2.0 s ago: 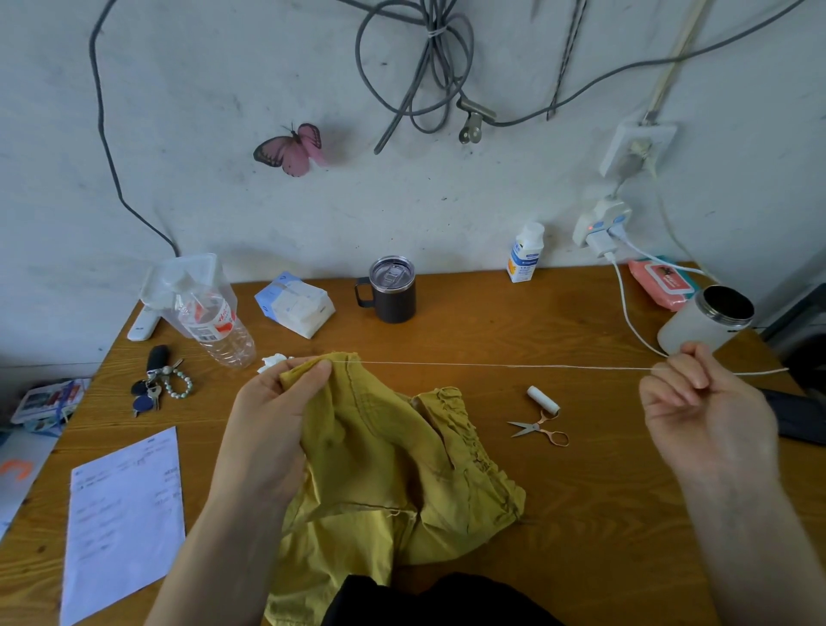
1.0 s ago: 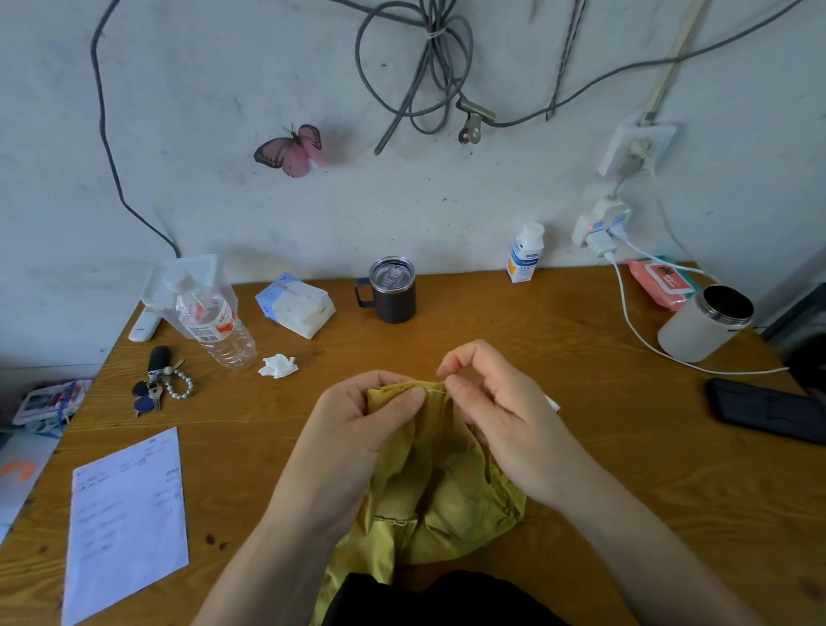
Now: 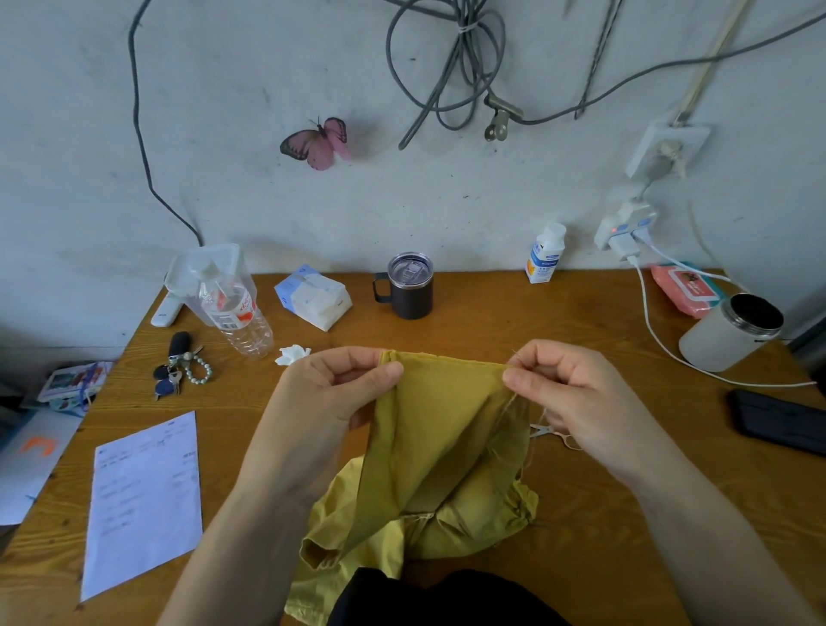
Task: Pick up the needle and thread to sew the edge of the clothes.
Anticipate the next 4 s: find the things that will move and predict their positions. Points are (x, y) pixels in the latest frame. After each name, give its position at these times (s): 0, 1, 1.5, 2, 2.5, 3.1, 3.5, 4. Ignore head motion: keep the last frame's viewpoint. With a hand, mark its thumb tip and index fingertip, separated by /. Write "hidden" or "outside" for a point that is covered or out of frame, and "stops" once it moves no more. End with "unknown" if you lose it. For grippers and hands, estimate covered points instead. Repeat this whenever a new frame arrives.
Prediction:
sewing needle with white thread: (507, 367) (501, 368) (487, 374) (472, 379) (468, 387) (492, 385) (465, 385) (466, 392)
left hand: (402, 374)/(412, 363) (397, 347)/(418, 362) (404, 347)/(418, 369) (466, 398)/(465, 385) (457, 399)/(473, 405) (444, 390)/(462, 390) stops
right hand: (499, 371)/(500, 391) (492, 373)/(495, 393) (478, 376)/(481, 395) (464, 382)/(471, 403) (459, 390)/(465, 407) (501, 377)/(486, 392) (478, 387)/(473, 399) (473, 389)/(448, 345)

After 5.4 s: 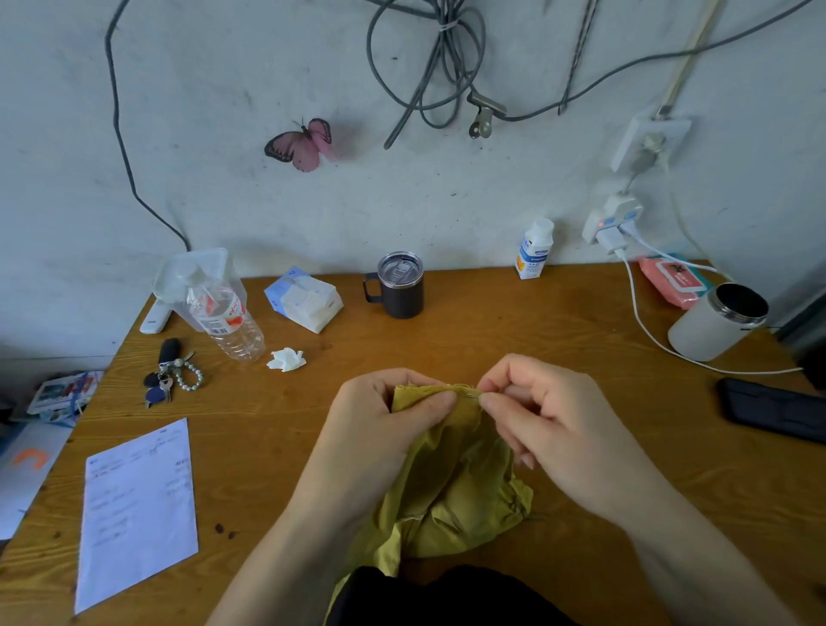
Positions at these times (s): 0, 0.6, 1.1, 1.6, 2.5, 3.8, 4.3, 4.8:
sewing needle with white thread: (472, 392) (466, 390) (472, 394) (475, 399) (466, 396) (446, 387) (458, 378) (462, 356)
left hand: (453, 388)/(466, 396) (459, 388)/(469, 392) (464, 396)/(473, 401) (468, 413)/(472, 408) (466, 409)/(486, 416) (462, 390)/(469, 403) (464, 378)/(476, 393) (453, 383)/(466, 398)
right hand: (477, 392)/(473, 414) (471, 392)/(448, 391) (476, 396)/(460, 412) (479, 410)/(460, 417) (479, 390)/(460, 395) (456, 372)/(446, 382) (468, 369)/(459, 369) (471, 339)/(450, 351)

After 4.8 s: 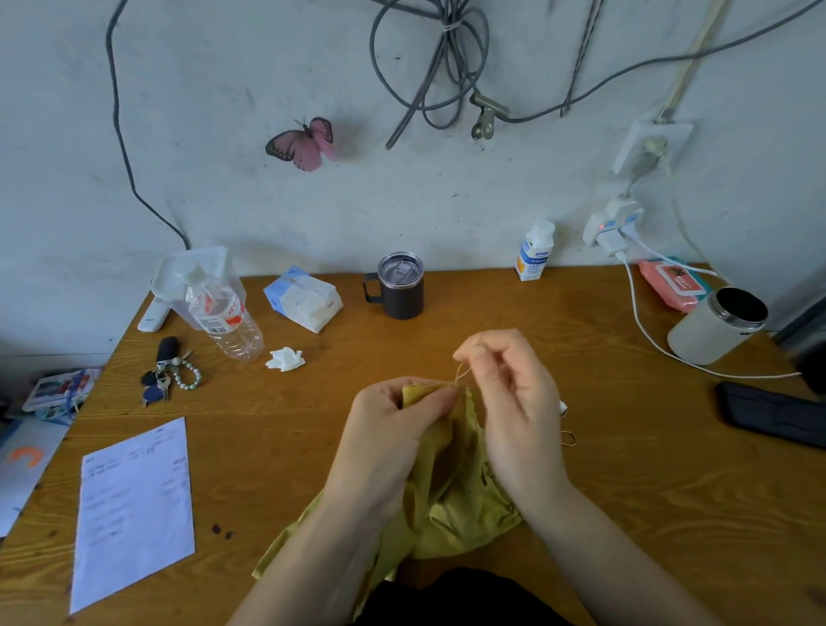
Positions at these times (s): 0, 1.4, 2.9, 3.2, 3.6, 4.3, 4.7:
yellow shorts: (441, 490) (402, 481) (426, 482) (428, 481) (428, 484) (446, 491) (443, 488)
sewing needle with white thread: (465, 359) (658, 348) (451, 390) (454, 390) (456, 397) (459, 391) (464, 396)
left hand: (454, 386)/(468, 401) (386, 358)/(394, 364) (438, 384)/(449, 381) (442, 384)/(455, 382) (443, 391)/(457, 392) (453, 389)/(459, 400) (454, 392)/(456, 397)
right hand: (474, 342)/(452, 353) (651, 353)/(646, 353) (467, 393)/(446, 388) (468, 394)/(450, 393) (461, 402)/(433, 360) (460, 397)/(452, 396) (469, 397)/(453, 407)

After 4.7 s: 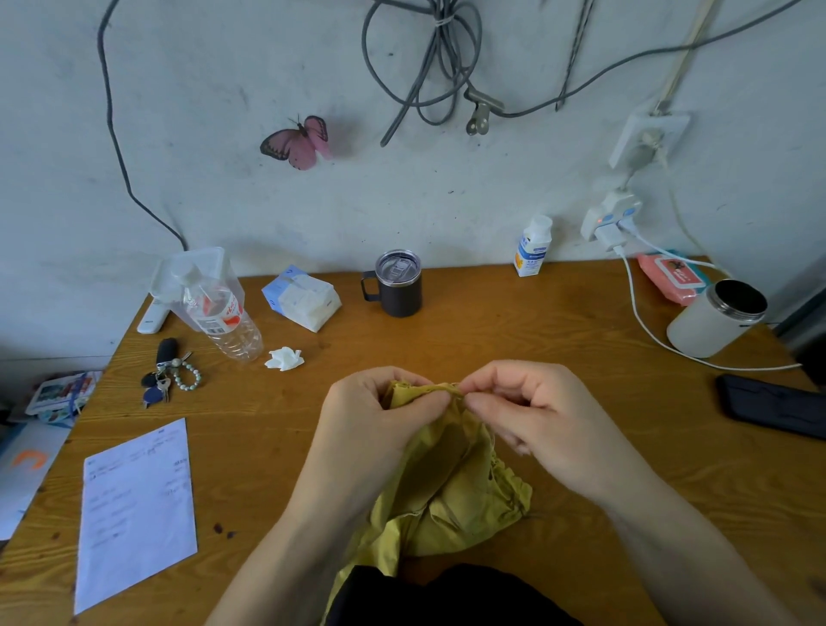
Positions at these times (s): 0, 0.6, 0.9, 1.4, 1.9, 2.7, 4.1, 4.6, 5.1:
yellow shorts: (439, 484) (430, 488) (429, 489) (432, 488) (432, 483) (435, 486) (428, 478) (408, 474) (394, 474)
sewing needle with white thread: (458, 392) (467, 405) (467, 406) (460, 404) (452, 394) (448, 394) (505, 316) (592, 326) (632, 335)
left hand: (448, 388)/(451, 394) (459, 419)/(464, 415) (462, 421)/(465, 416) (459, 419)/(478, 415) (459, 411)/(468, 412) (463, 403)/(467, 416) (423, 381)/(438, 391) (392, 370)/(409, 374) (365, 360)/(377, 366)
right hand: (464, 393)/(448, 404) (473, 419)/(460, 425) (475, 420)/(458, 421) (463, 410)/(467, 424) (456, 392)/(456, 368) (460, 379)/(452, 389) (497, 331)/(495, 342) (587, 333)/(584, 336) (626, 342)/(625, 341)

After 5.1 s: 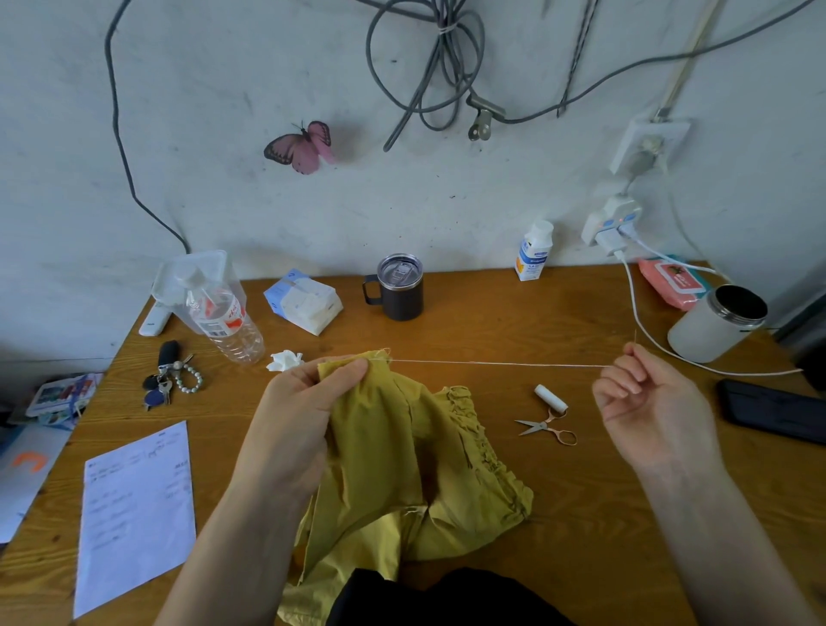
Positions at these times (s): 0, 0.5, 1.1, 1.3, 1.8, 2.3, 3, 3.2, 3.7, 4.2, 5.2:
yellow shorts: (398, 478) (391, 475) (419, 477) (425, 480) (427, 479) (427, 482) (447, 490) (449, 491) (442, 491) (436, 487) (447, 489)
sewing needle with white thread: (634, 339) (652, 350) (491, 370) (450, 383) (447, 386) (448, 391) (454, 389) (453, 390) (454, 395) (467, 402) (470, 407)
left hand: (369, 364)/(381, 369) (347, 353)/(350, 358) (413, 377)/(426, 367) (431, 381)/(444, 379) (439, 388)/(449, 381) (439, 391)/(446, 387) (446, 392)/(455, 402) (450, 393)/(462, 400) (445, 394)/(448, 404) (457, 404)/(461, 408) (473, 425)/(482, 421)
right hand: (628, 347)/(627, 346) (650, 355)/(649, 350) (491, 374)/(483, 378) (461, 382)/(446, 392) (461, 384)/(446, 395) (459, 389)/(433, 343) (451, 393)/(446, 400) (450, 392)/(445, 399) (459, 397)/(441, 398) (469, 413)/(455, 420) (474, 407)/(475, 426)

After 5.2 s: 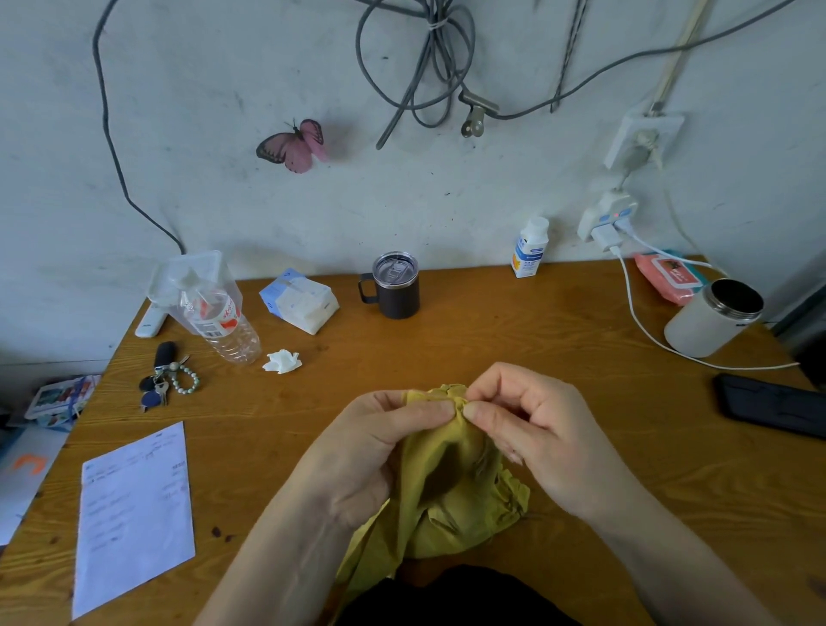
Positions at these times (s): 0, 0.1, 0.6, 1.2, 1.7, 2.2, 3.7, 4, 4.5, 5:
yellow shorts: (436, 488) (437, 488) (433, 491) (434, 491) (433, 491) (437, 496) (388, 477) (386, 479) (391, 479) (412, 481)
sewing needle with white thread: (460, 405) (458, 408) (458, 408) (454, 402) (448, 397) (449, 398) (642, 346) (658, 352) (634, 347) (430, 387)
left hand: (462, 424)/(472, 419) (463, 424)/(471, 421) (465, 424)/(480, 432) (462, 416)/(476, 425) (462, 414)/(476, 419) (452, 403)/(462, 422) (343, 361)/(356, 363) (342, 366)/(355, 366) (356, 367)/(367, 365) (412, 384)/(425, 383)
right hand: (464, 405)/(465, 424) (458, 404)/(461, 417) (460, 410)/(451, 402) (459, 401)/(451, 397) (459, 385)/(453, 388) (460, 383)/(446, 387) (636, 351)/(632, 353) (654, 359)/(650, 359) (630, 355)/(621, 359) (443, 388)/(428, 392)

